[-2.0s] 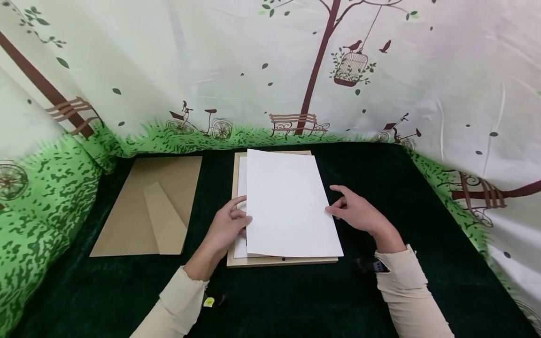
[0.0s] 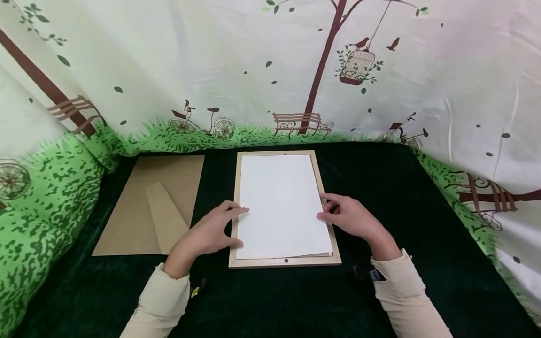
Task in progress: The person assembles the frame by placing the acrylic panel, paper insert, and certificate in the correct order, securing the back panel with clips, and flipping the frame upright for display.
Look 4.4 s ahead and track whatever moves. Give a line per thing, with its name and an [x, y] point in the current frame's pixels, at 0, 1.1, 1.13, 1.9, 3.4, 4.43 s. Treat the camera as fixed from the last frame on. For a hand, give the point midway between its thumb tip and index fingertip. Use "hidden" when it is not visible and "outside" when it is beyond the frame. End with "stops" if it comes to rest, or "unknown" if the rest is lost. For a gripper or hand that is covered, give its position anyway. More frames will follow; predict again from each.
left hand: [249, 229] [261, 231] [262, 231] [269, 229] [268, 238] [147, 203]
right hand: [324, 206] [307, 231] [307, 232] [298, 231] [316, 235] [329, 232]

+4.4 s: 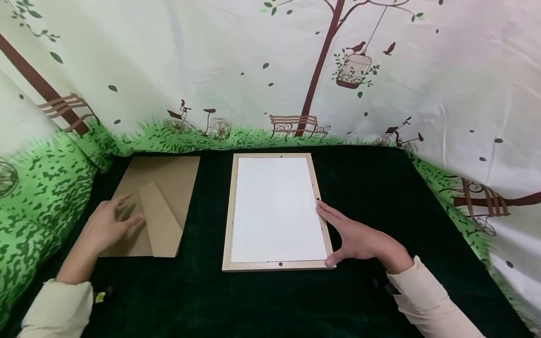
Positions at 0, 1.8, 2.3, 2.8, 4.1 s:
brown back panel with stand: [150, 205] hidden hidden [161, 216] [211, 207]

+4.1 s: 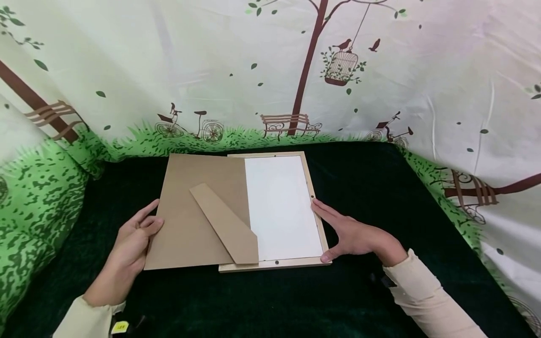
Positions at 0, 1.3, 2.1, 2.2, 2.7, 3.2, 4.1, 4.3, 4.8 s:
brown back panel with stand: [205, 208] [241, 205] [267, 203] stops
left hand: [161, 208] [196, 203] [229, 202] [231, 202] [235, 204] [236, 210] [237, 223] [238, 224] [247, 230]
right hand: [319, 231] [319, 230] [321, 228] [321, 229] [317, 236] [317, 244] [308, 246] stops

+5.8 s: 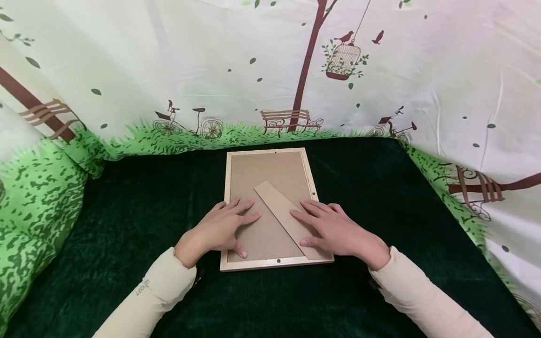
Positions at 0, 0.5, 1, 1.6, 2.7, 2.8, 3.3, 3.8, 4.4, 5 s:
right hand: [299, 228] [305, 202] [307, 199] [305, 200] [323, 236] [323, 238] [323, 240] [320, 239] [315, 232] [288, 173]

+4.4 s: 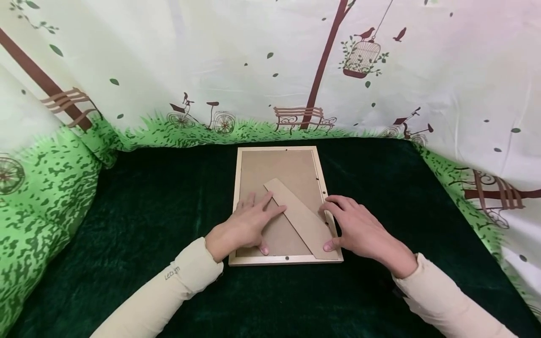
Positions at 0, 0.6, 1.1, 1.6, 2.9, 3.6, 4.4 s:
left hand: [281, 231] [274, 230] [274, 231] [274, 230] [275, 230] [250, 189] [246, 182]
right hand: [326, 231] [299, 171] [290, 162] [289, 163] [318, 214] [322, 222] [326, 222]

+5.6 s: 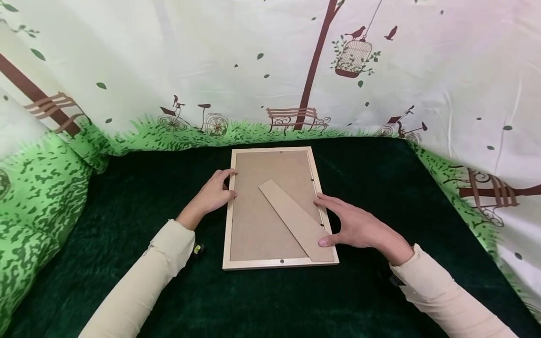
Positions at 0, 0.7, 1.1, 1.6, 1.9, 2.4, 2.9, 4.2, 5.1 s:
left hand: [238, 182] [234, 233] [234, 234] [234, 233] [235, 234] [236, 234] [269, 254] stops

